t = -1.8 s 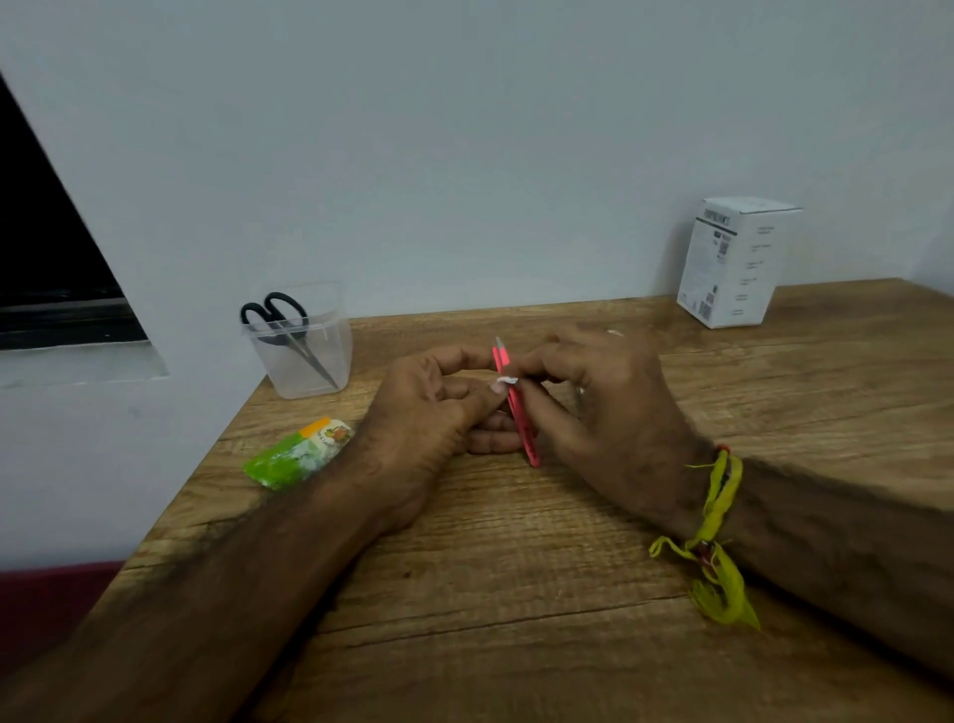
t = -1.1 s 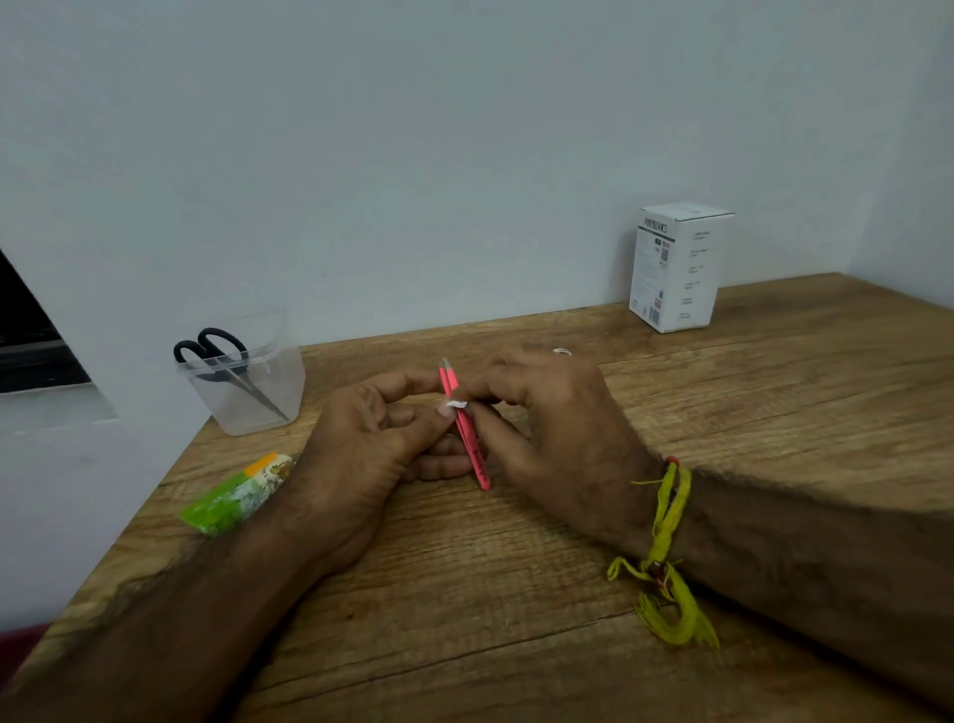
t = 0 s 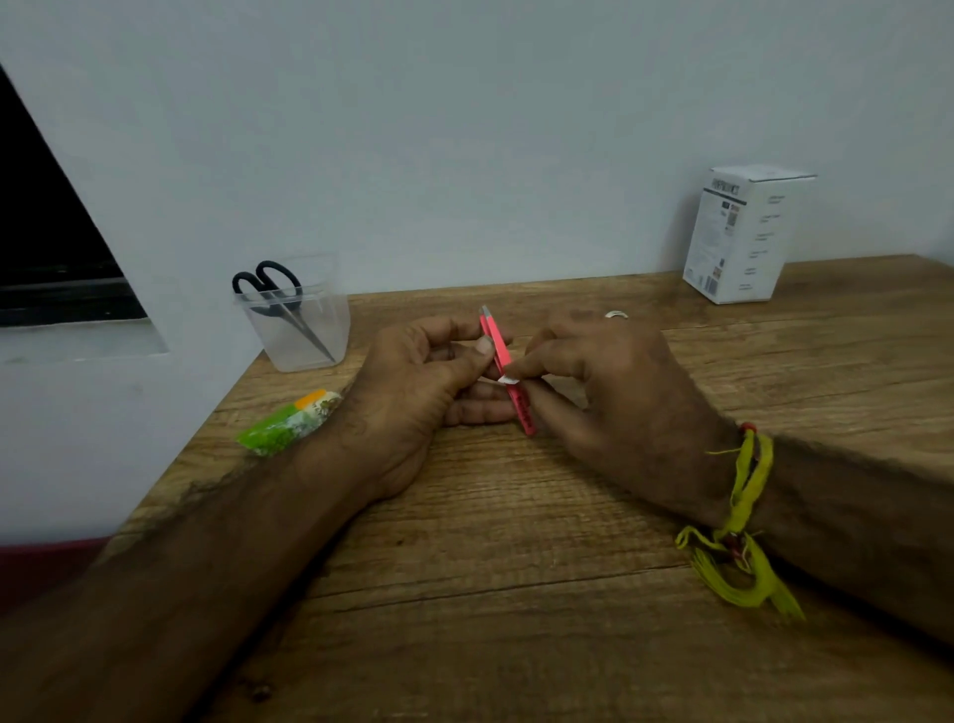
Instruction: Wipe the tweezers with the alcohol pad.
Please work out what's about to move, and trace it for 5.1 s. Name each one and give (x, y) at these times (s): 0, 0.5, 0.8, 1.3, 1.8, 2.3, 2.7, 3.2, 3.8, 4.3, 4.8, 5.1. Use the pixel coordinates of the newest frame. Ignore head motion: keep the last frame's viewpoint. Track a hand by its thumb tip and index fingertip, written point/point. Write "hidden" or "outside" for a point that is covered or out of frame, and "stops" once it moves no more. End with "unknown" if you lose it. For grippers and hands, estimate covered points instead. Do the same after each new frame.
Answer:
pink tweezers: (507, 370) (508, 369) (515, 373) (509, 377) (510, 375) (506, 373) (507, 371) (508, 375) (544, 375) (550, 380) (555, 397) (557, 406)
white alcohol pad: (508, 380) (511, 390) (519, 388) (517, 399) (517, 409) (521, 429) (523, 440) (550, 352) (560, 317) (556, 316) (548, 334) (555, 327)
left hand: (492, 347)/(502, 340) (492, 348)/(502, 343) (498, 351)/(509, 343) (493, 352)/(504, 347) (492, 352)/(502, 348) (492, 352)/(505, 347) (492, 345)/(502, 342) (514, 350)/(522, 338) (544, 374)/(562, 349) (547, 379)/(570, 353) (553, 389)/(564, 367) (560, 401)/(568, 378)
right hand: (525, 388)/(506, 378) (524, 397)/(511, 386) (533, 389)/(518, 376) (539, 402)/(526, 401) (541, 414)/(528, 410) (540, 426)/(524, 425) (539, 433)/(524, 436) (557, 355)/(555, 346) (569, 325)/(563, 307) (576, 326)/(563, 312) (565, 344)/(554, 331) (573, 334)/(563, 323)

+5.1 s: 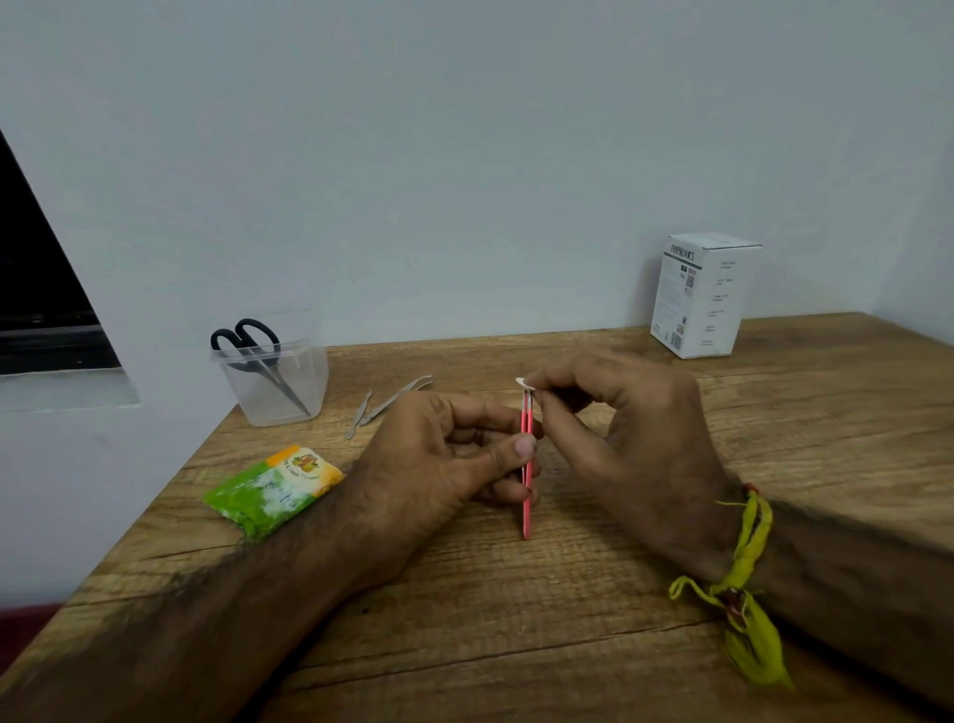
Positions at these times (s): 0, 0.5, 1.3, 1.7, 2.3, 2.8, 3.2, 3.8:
pink tweezers: (528, 462) (521, 444) (517, 445) (511, 445) (511, 441) (507, 429) (498, 430) (496, 430)
white alcohol pad: (525, 385) (541, 375) (516, 408) (505, 420) (510, 428) (510, 434) (498, 456) (504, 476)
left hand: (530, 457)/(538, 434) (514, 439)/(528, 421) (509, 439)/(518, 425) (506, 437)/(515, 423) (503, 435)/(509, 417) (499, 425)/(503, 415) (491, 428)/(499, 415) (488, 425)/(496, 414)
right hand: (542, 391)/(532, 381) (552, 382)/(541, 373) (527, 418)/(518, 409) (523, 425)/(513, 416) (520, 436)/(510, 422) (523, 445)/(510, 430) (514, 468)/(501, 457) (519, 484)/(504, 483)

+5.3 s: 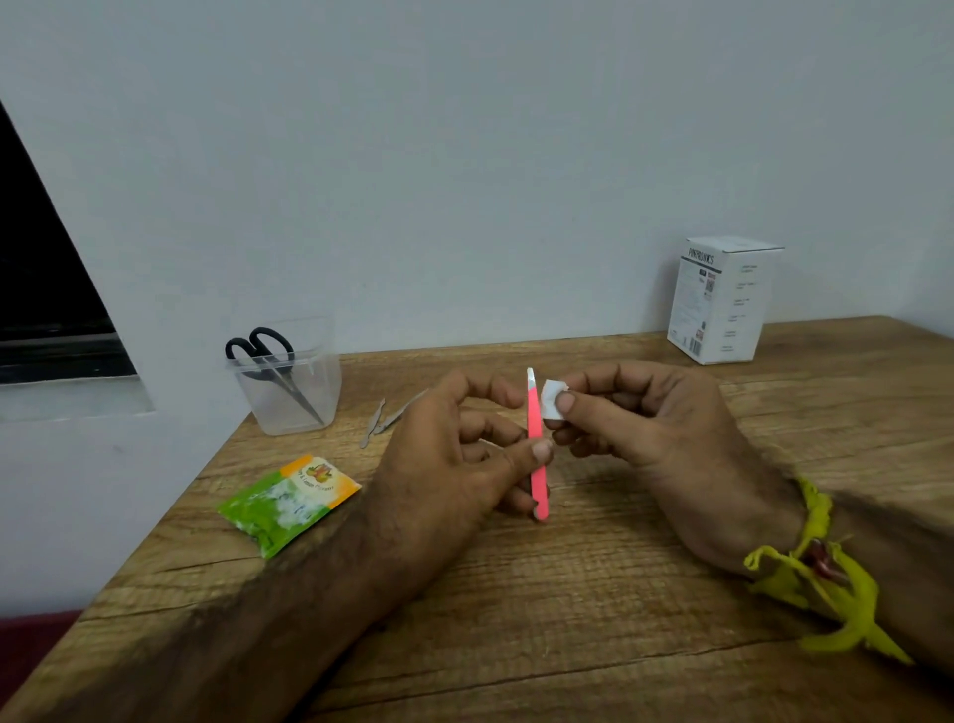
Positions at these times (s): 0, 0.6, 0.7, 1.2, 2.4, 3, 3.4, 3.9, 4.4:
white alcohol pad: (553, 398) (556, 395) (561, 392) (563, 391) (545, 401) (554, 392) (556, 389) (540, 406) (537, 415)
left hand: (546, 452)/(525, 401) (554, 470)/(536, 428) (550, 460)/(537, 426) (546, 452)/(530, 423) (557, 462)/(547, 425) (565, 461)/(555, 410) (540, 433)/(557, 446) (539, 438)/(550, 452) (542, 445)/(555, 449)
right hand: (558, 402)/(554, 399) (562, 404)/(551, 399) (565, 398)/(553, 396) (566, 395)/(560, 390) (548, 409)/(537, 408) (558, 400)/(543, 403) (563, 393)/(549, 396) (550, 402)/(527, 412) (548, 399)/(533, 426)

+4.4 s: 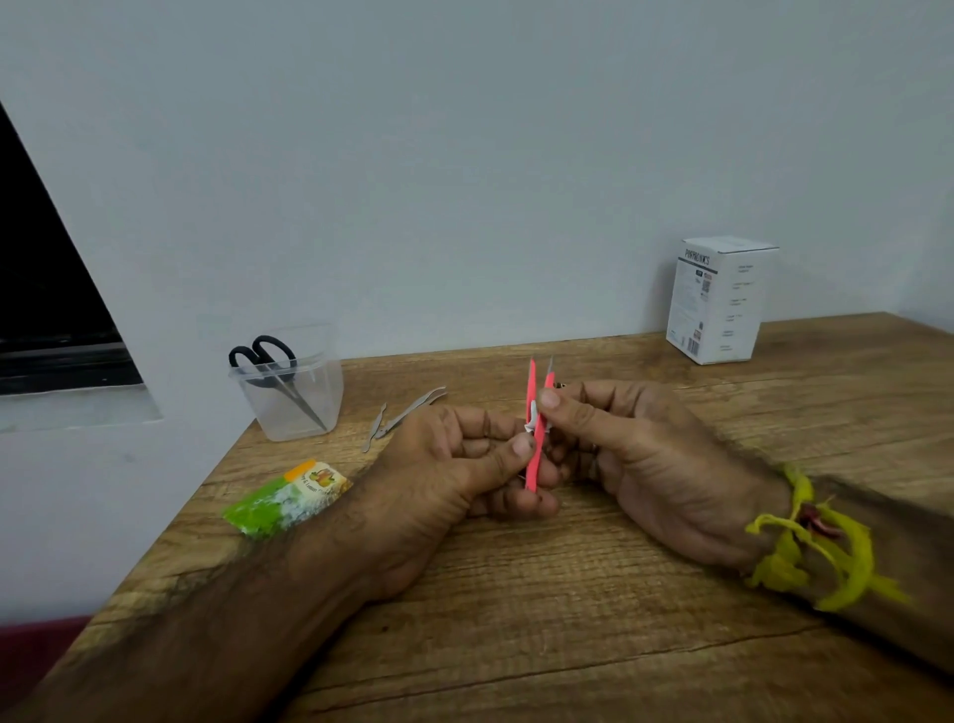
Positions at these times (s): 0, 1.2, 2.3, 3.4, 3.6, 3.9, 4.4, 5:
pink tweezers: (537, 428) (546, 440) (508, 415) (490, 389) (495, 399) stops
white alcohol pad: (534, 417) (559, 381) (568, 375) (543, 409) (540, 409) (526, 415) (531, 414) (522, 420)
left hand: (539, 447)/(552, 451) (540, 454)/(547, 455) (516, 435)/(507, 424) (505, 420)/(529, 415) (551, 422)/(540, 422) (522, 420)/(524, 421) stops
right hand: (544, 402)/(530, 429) (566, 390)/(548, 389) (575, 375)/(575, 374) (542, 410)/(547, 406) (535, 417)/(541, 415) (532, 422)/(534, 406) (540, 420)/(534, 417) (535, 427)/(528, 403)

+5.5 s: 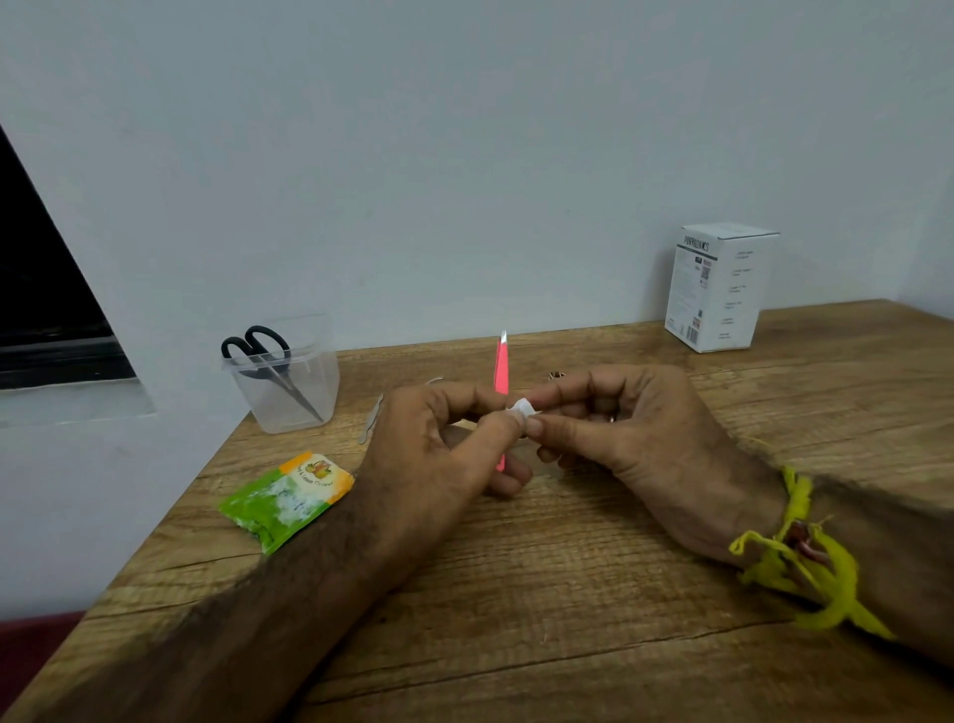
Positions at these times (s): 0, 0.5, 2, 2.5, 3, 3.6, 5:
pink tweezers: (502, 394) (494, 381) (486, 381) (525, 407) (536, 407) (535, 412) (524, 406)
white alcohol pad: (522, 410) (523, 401) (527, 398) (567, 368) (562, 367) (552, 372) (523, 399)
left hand: (515, 410)/(531, 420) (516, 402)/(532, 395) (525, 411)/(523, 402) (531, 433)/(511, 385) (534, 440)/(534, 389) (542, 440)/(548, 393) (536, 440)/(522, 408)
right hand: (527, 431)/(526, 407) (525, 426)/(522, 404) (530, 420)/(525, 404) (570, 373)/(568, 368) (567, 365)/(551, 366) (561, 374)/(542, 376) (538, 399)/(515, 402)

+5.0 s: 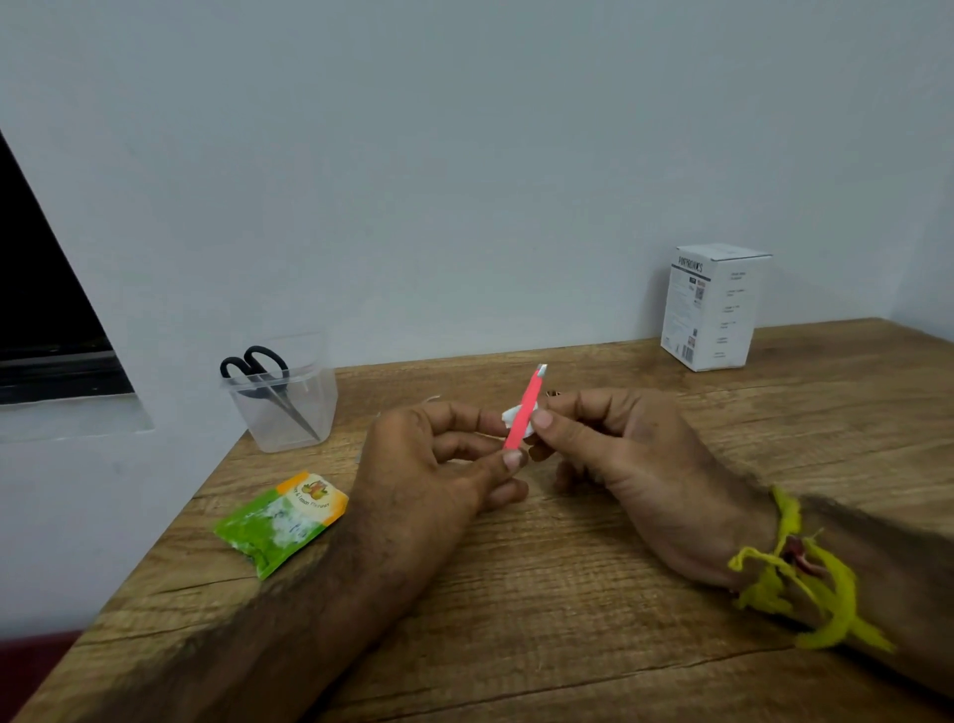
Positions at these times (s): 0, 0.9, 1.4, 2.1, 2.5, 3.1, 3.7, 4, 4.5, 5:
white alcohol pad: (519, 419) (522, 418) (542, 397) (538, 405) (517, 436) (519, 445) (552, 407) (533, 409) (519, 422) (529, 404)
left hand: (532, 460)/(519, 428) (533, 444)/(523, 394) (538, 460)/(518, 404) (536, 460)/(539, 414) (535, 454)/(527, 399) (529, 470)/(540, 401) (519, 467)/(536, 405) (527, 471)/(532, 410) (529, 475)/(537, 417) (528, 481)/(539, 431)
right hand: (534, 419)/(511, 422) (539, 413)/(516, 418) (558, 405)/(531, 400) (543, 416)/(537, 406) (523, 441)/(521, 441) (523, 435)/(527, 446) (552, 413)/(564, 417) (551, 416)/(549, 407) (543, 437)/(523, 428) (548, 409)/(535, 403)

